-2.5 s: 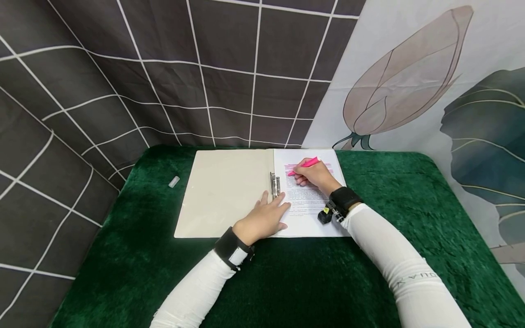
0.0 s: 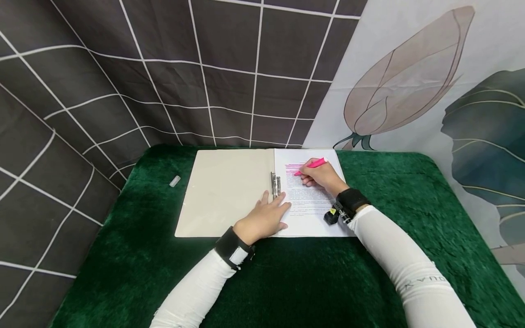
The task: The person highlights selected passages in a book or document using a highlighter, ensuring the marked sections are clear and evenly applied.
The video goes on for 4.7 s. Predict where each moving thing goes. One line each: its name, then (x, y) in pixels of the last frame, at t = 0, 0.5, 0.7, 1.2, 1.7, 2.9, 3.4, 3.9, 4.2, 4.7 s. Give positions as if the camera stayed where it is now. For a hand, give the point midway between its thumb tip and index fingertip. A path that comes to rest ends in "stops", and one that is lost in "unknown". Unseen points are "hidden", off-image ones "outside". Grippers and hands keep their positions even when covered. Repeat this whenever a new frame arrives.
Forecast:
pink highlighter: (312, 167) (313, 167) (314, 167) (315, 167) (317, 167) (321, 167) (323, 166) (324, 166) stops
right hand: (304, 170) (306, 170) (307, 170) (308, 170) (310, 170) (312, 170) (314, 171) (316, 171) stops

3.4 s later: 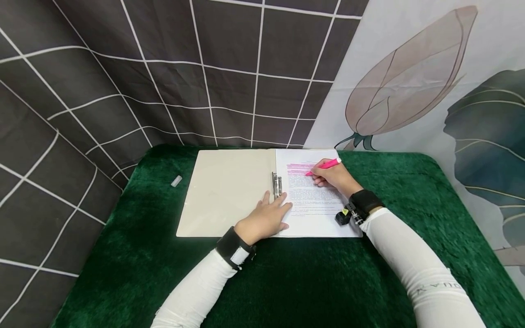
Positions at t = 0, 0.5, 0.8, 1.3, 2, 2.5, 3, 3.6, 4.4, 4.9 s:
pink highlighter: (324, 167) (326, 167) (327, 167) (329, 166) (331, 168) (333, 167) (335, 168) (336, 168) (339, 168) (341, 168)
right hand: (316, 171) (318, 171) (319, 171) (321, 170) (323, 171) (325, 171) (327, 171) (328, 171) stops

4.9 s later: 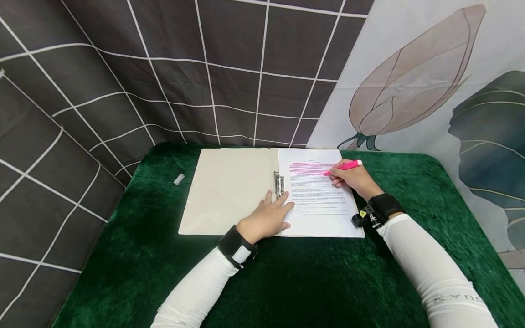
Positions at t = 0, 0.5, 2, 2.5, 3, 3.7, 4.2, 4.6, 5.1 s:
pink highlighter: (344, 168) (345, 168) (351, 168) (352, 169) (354, 169) (356, 169) (358, 169) (359, 169) (362, 169)
right hand: (335, 170) (337, 171) (343, 171) (343, 171) (346, 171) (349, 171) stops

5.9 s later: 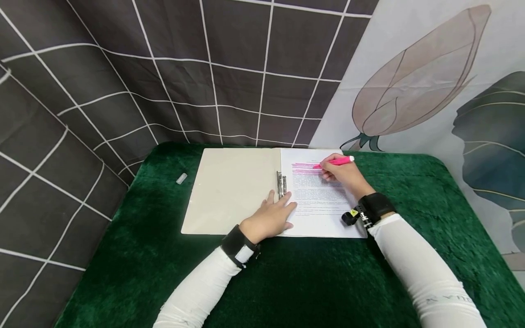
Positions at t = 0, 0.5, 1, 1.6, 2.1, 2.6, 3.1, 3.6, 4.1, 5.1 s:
pink highlighter: (335, 162) (316, 164) (311, 167) (309, 168) (310, 168) (309, 168) (310, 168) (310, 168) (312, 168) (316, 169)
right hand: (325, 164) (308, 166) (303, 170) (302, 171) (302, 172) (303, 172) (303, 172) (304, 171) (305, 171) (309, 172)

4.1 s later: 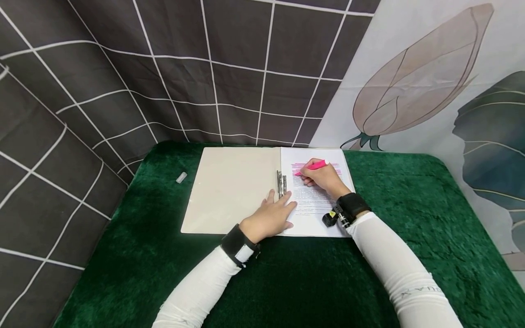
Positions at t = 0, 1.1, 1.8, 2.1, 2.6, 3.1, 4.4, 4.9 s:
pink highlighter: (313, 168) (316, 168) (318, 168) (318, 168) (320, 168) (322, 168) (326, 169) (328, 169)
right hand: (305, 171) (309, 171) (311, 171) (312, 171) (313, 172) (315, 172) (319, 172) (321, 172)

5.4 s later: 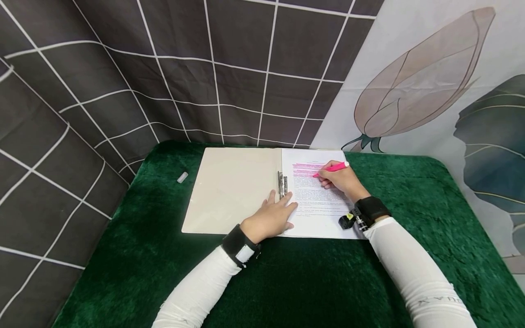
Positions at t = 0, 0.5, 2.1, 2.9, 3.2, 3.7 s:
pink highlighter: (331, 169) (334, 169) (339, 170) (342, 170) (344, 170) (346, 170)
right hand: (324, 173) (326, 173) (331, 173) (334, 173) stops

